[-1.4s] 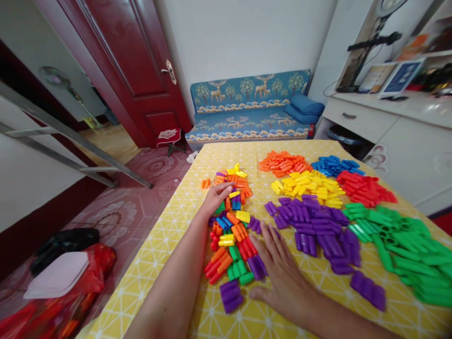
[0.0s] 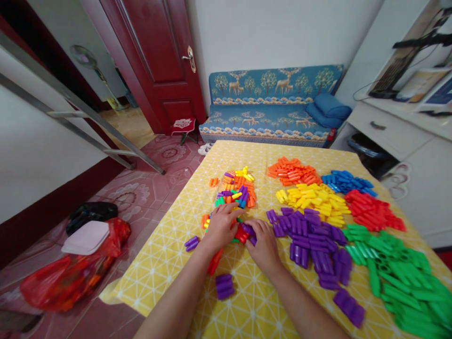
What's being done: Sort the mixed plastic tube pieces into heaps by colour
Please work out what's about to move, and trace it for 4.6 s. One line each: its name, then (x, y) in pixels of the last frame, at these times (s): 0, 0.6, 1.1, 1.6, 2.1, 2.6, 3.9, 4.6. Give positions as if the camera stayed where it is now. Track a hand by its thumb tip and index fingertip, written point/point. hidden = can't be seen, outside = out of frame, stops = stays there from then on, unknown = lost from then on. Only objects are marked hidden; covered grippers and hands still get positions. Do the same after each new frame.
blue tube piece: (242, 204) (242, 204) (242, 204) (246, 204) (244, 208) (249, 219) (251, 236) (252, 239)
purple tube piece: (249, 234) (249, 241) (330, 234) hidden hidden hidden hidden hidden
left hand: (234, 224)/(246, 212) (240, 222)/(244, 218) (239, 225)/(244, 219) (243, 210)/(249, 196) (249, 213)/(245, 204) (258, 223)/(257, 225) (272, 241)/(267, 240) (272, 237)/(277, 240)
right hand: (250, 236)/(245, 224) (251, 240)/(246, 235) (322, 230)/(324, 223) (256, 251)/(250, 234) (261, 252)/(252, 241) (261, 248)/(273, 224) (264, 246)/(268, 231) (268, 245)/(267, 231)

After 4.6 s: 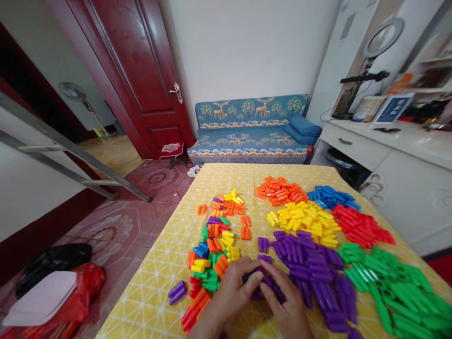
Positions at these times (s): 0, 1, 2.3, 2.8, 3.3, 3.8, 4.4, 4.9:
purple triple tube piece: outside outside outside outside outside (230, 267) (233, 261) (235, 256)
blue tube piece: (246, 278) (253, 262) hidden (320, 253) stops
orange triple tube piece: hidden hidden hidden hidden hidden hidden (223, 225) (227, 236)
purple double tube piece: (268, 283) (307, 254) hidden hidden hidden hidden hidden hidden
left hand: (266, 273)/(272, 274) (259, 269)/(263, 257) (247, 276)/(247, 250) (230, 247)/(228, 223) outside/(199, 289) (238, 267)/(231, 234) (230, 224)/(227, 214) (240, 237)/(236, 228)
right hand: (264, 281)/(261, 264) (301, 253)/(295, 237) (292, 264)/(286, 247) (242, 262)/(239, 239) (239, 259)/(242, 236) (247, 253)/(250, 233) (238, 260)/(240, 238) (246, 255)/(248, 230)

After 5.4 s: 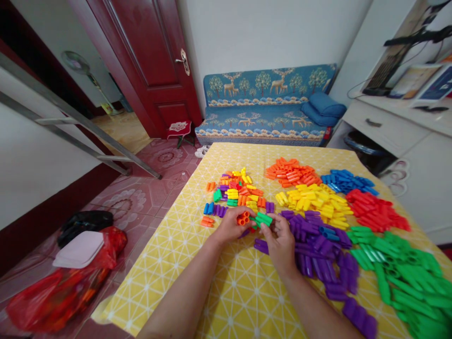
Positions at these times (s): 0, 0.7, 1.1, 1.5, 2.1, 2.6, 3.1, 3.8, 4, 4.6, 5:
green double tube piece: (263, 219) (276, 222) (402, 241) hidden hidden hidden hidden hidden hidden hidden hidden
green tube piece: hidden hidden hidden hidden (247, 213) (247, 213) (249, 212) (249, 211) (250, 211) (273, 232) (275, 233)
left hand: (257, 223)/(255, 218) (245, 213)/(246, 199) (244, 211)/(247, 206) (242, 211)/(246, 207) (237, 224)/(251, 209) (241, 220)/(250, 212) (241, 214)/(241, 207) stops
right hand: (263, 224)/(268, 217) (280, 226)/(281, 215) (399, 239)/(403, 238) (339, 228)/(338, 219) (254, 232)/(246, 219) (253, 234)/(246, 222) (249, 233)/(245, 219) (249, 229)/(246, 215) (249, 230)/(246, 217) (335, 267)/(337, 251) (282, 242)/(271, 230)

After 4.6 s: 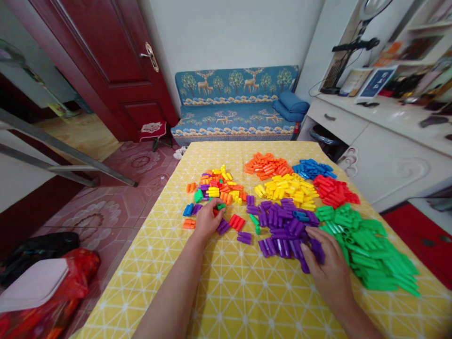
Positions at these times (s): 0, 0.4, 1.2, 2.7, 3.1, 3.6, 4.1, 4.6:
blue tube piece: (301, 216) (301, 216) (301, 216) (311, 171) hidden hidden hidden hidden
green tube piece: (254, 223) (256, 224) (361, 219) hidden hidden hidden hidden hidden
green tube piece: (220, 206) (221, 207) (221, 207) (221, 207) (221, 207) (219, 207) (228, 214) (233, 210)
left hand: (222, 210)/(222, 204) (222, 210)/(223, 205) (223, 210)/(223, 205) (223, 210)/(223, 205) (222, 210)/(223, 205) (217, 208)/(221, 202) (229, 213)/(226, 213) (214, 202)/(215, 197)
right hand: (307, 244)/(307, 230) (262, 231)/(252, 221) (350, 217)/(349, 215) (311, 165)/(313, 164) (300, 167)/(305, 163) (230, 217)/(233, 202) (228, 220)/(228, 207) (237, 213)/(235, 207)

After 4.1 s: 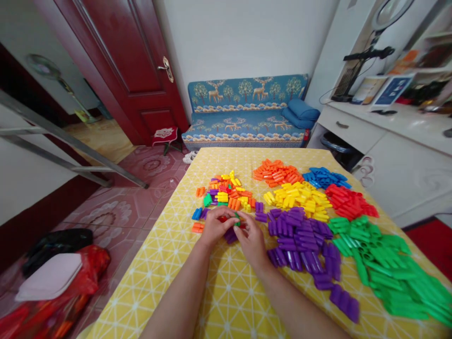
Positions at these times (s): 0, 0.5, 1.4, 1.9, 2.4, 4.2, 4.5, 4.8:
green double tube piece: hidden (222, 206) (222, 211) (224, 212) (235, 232) hidden hidden hidden
red triple tube piece: (245, 228) (245, 228) (245, 228) (245, 228) (245, 228) (245, 228) (245, 228) (236, 227)
left hand: (238, 219)/(234, 219) (222, 207)/(224, 202) (224, 216)/(226, 205) (221, 205)/(225, 204) (237, 215)/(239, 214) (232, 212)/(233, 219) stops
right hand: (236, 226)/(236, 213) (246, 220)/(244, 214) (241, 223)/(240, 216) (243, 222)/(239, 218) (238, 224)/(237, 217) unknown

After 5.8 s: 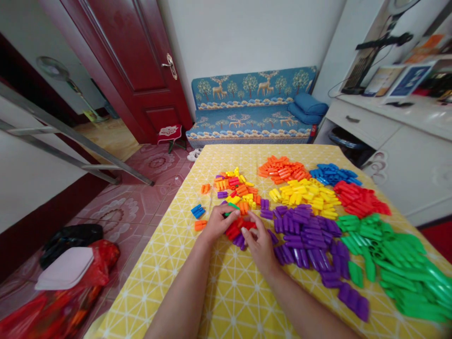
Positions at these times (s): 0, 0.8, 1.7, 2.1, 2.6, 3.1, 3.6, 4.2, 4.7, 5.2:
green triple tube piece: (232, 208) (258, 222) (405, 244) hidden hidden hidden hidden hidden hidden hidden
red triple tube piece: (233, 231) (233, 252) stops
blue double tube piece: (198, 211) (198, 211) (198, 211) (198, 211) (198, 211) (205, 222) (212, 233) (217, 235) stops
left hand: (240, 211)/(239, 219) (254, 223)/(259, 214) (266, 244)/(272, 225) (243, 220)/(243, 222) (238, 216)/(237, 218) (210, 201)/(209, 199) (225, 213)/(223, 219) (234, 228)/(236, 218) (234, 211)/(234, 207) (239, 216)/(240, 213)
right hand: (244, 228)/(247, 213) (258, 222)/(260, 211) (389, 233)/(390, 227) (288, 225)/(281, 220) (266, 215)/(265, 211) (235, 238)/(231, 220) (236, 235)/(231, 215) (239, 227)/(239, 216) (245, 224)/(244, 217) (246, 222)/(247, 213)

